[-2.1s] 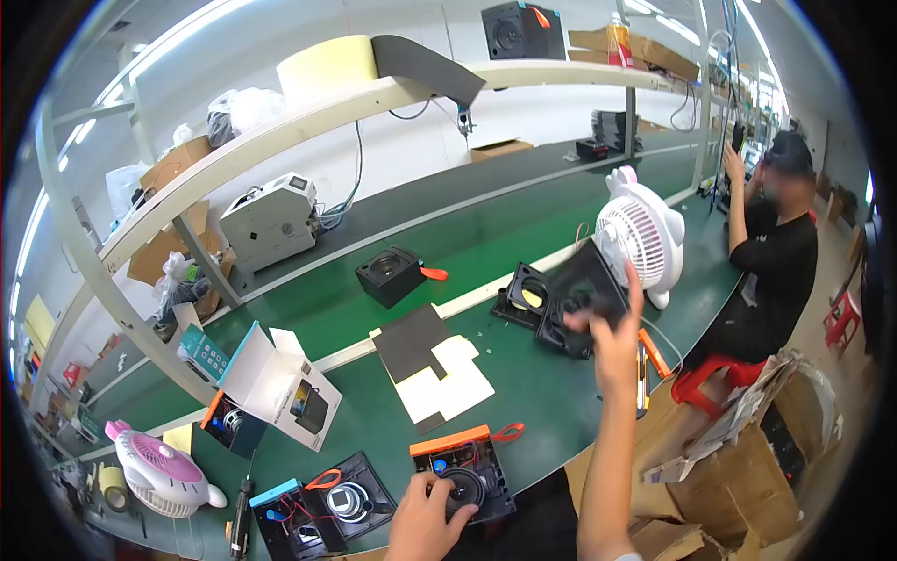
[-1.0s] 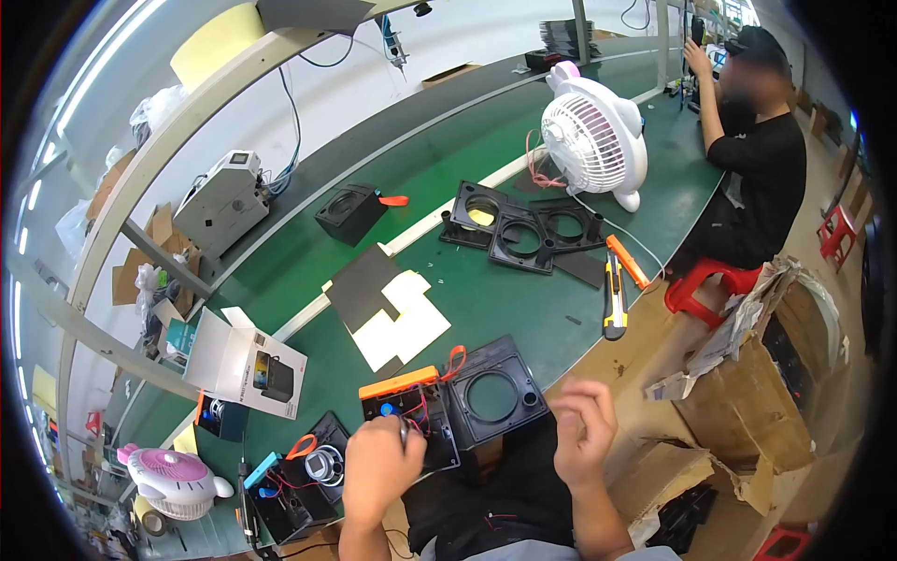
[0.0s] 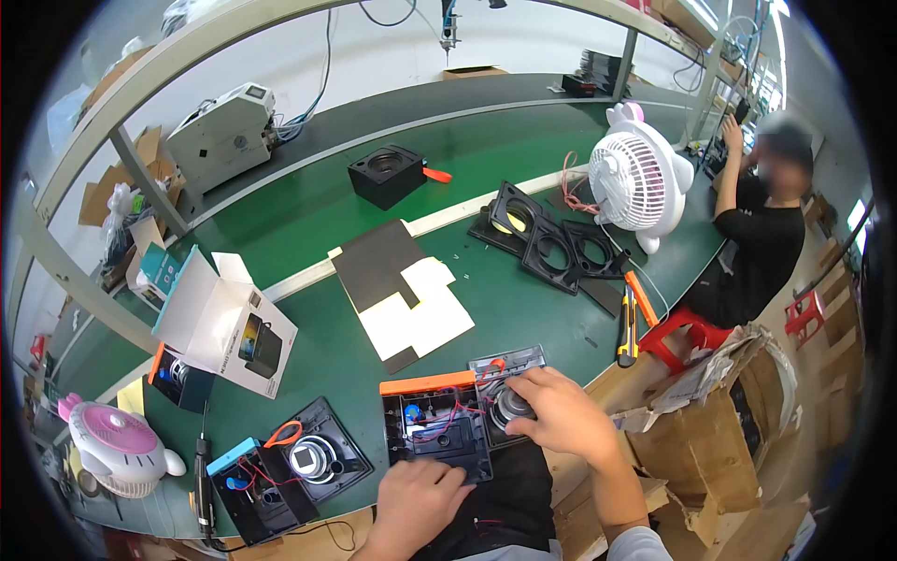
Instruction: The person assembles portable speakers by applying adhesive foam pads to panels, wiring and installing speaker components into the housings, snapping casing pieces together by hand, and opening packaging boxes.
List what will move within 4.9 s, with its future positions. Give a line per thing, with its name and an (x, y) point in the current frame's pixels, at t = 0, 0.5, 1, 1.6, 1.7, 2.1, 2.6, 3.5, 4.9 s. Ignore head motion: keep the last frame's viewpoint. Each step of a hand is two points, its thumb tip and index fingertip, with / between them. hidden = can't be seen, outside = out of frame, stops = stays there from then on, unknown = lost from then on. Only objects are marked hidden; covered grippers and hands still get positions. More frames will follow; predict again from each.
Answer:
black speaker housing with orange trim: (436, 426) (439, 426) (450, 437) (456, 435) (456, 432) (466, 424) (468, 420) (454, 410) (454, 410)
black front panel with round hole: (507, 381) (507, 381) (511, 392) (519, 388) (521, 386) (523, 371) (550, 373) (537, 373) (529, 361)
round speaker driver: (513, 405) (500, 394) (515, 405) (518, 394) (520, 393) (520, 379) (547, 388) (534, 378) (467, 392)
left hand: (469, 490)/(460, 479) (483, 485)/(473, 477) (447, 428)/(429, 398) (473, 395)/(456, 367) (468, 393)/(448, 365) (478, 379)/(471, 352) (473, 376)/(459, 348) (543, 386)/(546, 358) (449, 483)/(429, 450)
right hand: (513, 427)/(513, 385) (512, 415)/(502, 382) (526, 424)/(511, 385) (533, 366)/(554, 355) (530, 366)/(552, 364) (557, 356)/(524, 350) (606, 374)/(566, 342) (577, 342)/(571, 339) (489, 387)/(489, 364)

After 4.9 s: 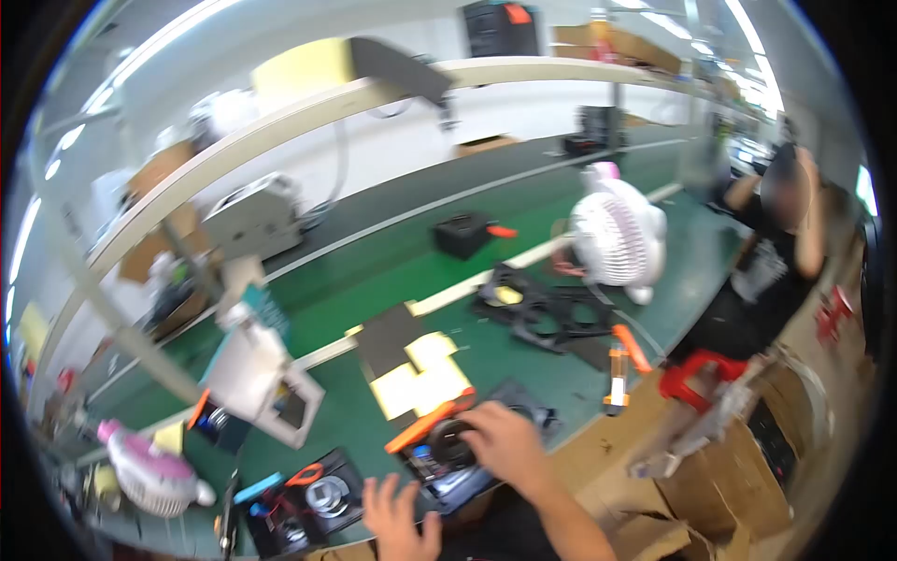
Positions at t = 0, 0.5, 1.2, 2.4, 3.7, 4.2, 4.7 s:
small yellow-backed foam sheet: (430, 351) (430, 351) (430, 347) (471, 454) (364, 407) (359, 428) (359, 428)
black adhesive foam strip: hidden hidden hidden (479, 484) (473, 467) (436, 437) (439, 423)
left hand: (432, 515)/(414, 486) (373, 481)/(379, 476) (429, 339)/(424, 328) (489, 485)/(480, 454) (356, 441)/(340, 411) (420, 436)/(423, 436) (421, 425)/(419, 420)
right hand: (467, 437)/(466, 418) (528, 422)/(525, 417) (587, 390)/(579, 394) (502, 475)/(505, 460) (487, 467)/(493, 463) (451, 431)/(459, 426) (455, 413)/(464, 414)

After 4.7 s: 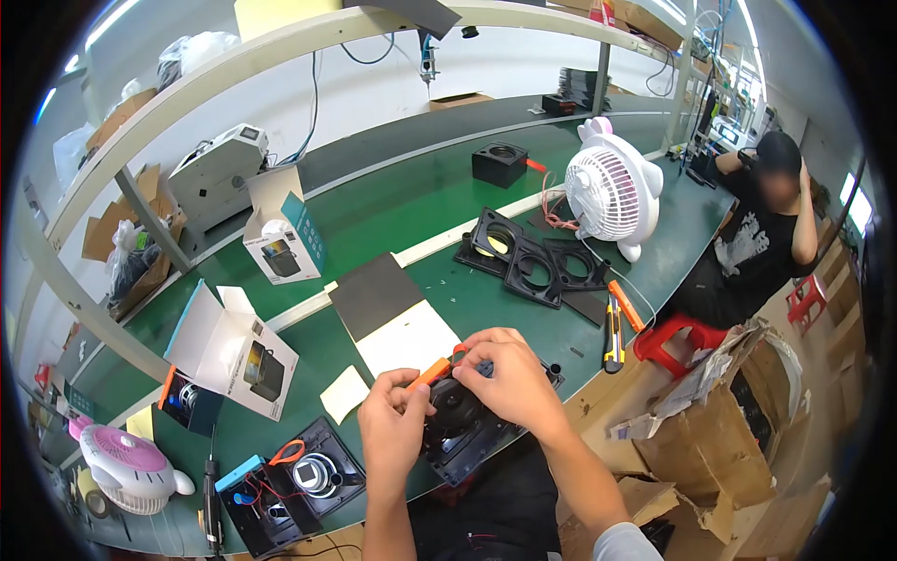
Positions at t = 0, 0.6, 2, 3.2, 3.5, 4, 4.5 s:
black front panel with round hole: (540, 373) (540, 373) (509, 384) (499, 367) (503, 370) (508, 386) (514, 379)
round speaker driver: (451, 403) (452, 405) (514, 373) (505, 390) (500, 392) (501, 389) (508, 393)
left hand: (423, 386)/(419, 381) (429, 413)/(423, 403) (560, 467)/(562, 435) (544, 460)/(548, 433) (560, 503)/(565, 476) (458, 393)/(442, 376) (457, 395)/(443, 379)
right hand: (461, 371)/(470, 372) (472, 380)/(469, 366) (520, 387)/(496, 360) (521, 392)/(503, 373) (517, 393)/(502, 372) (522, 328)/(543, 358) (543, 341)/(494, 354)

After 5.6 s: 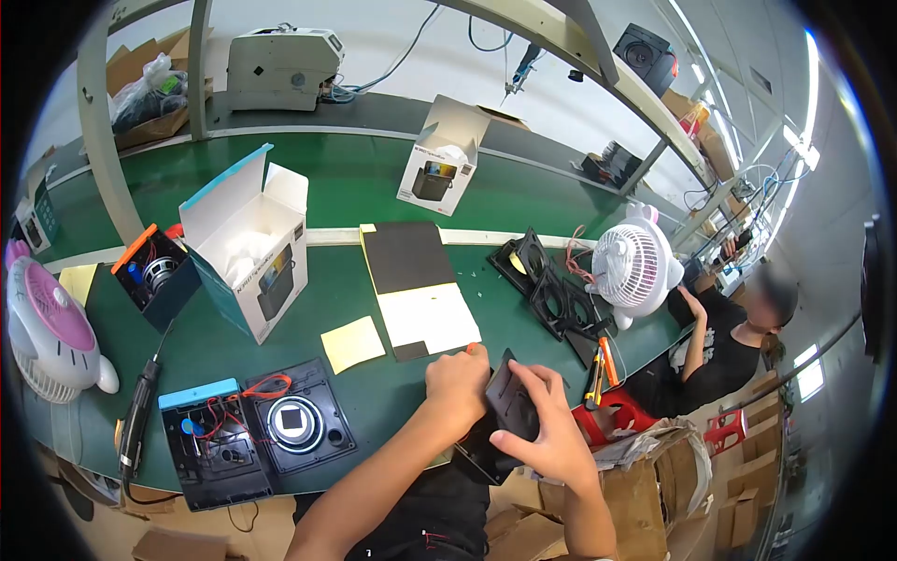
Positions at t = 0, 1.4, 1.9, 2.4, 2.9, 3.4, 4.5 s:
black speaker housing with orange trim: (481, 442) (470, 408) (496, 418) (535, 386) (525, 405) (514, 401) (408, 183)
black front panel with round hole: (512, 401) (482, 389) (514, 393) (532, 415) (530, 436) (512, 432) (407, 161)
left hand: (476, 390)/(471, 359) (420, 414)/(432, 402) (433, 398)/(429, 408) (524, 413)/(473, 364) (510, 458)/(448, 365) (486, 440)/(444, 369) (409, 144)/(401, 127)
right hand: (492, 440)/(517, 363) (447, 462)/(466, 383) (451, 448)/(482, 382) (518, 427)/(529, 355) (518, 462)/(519, 379) (511, 454)/(513, 389) (489, 385)/(497, 368)

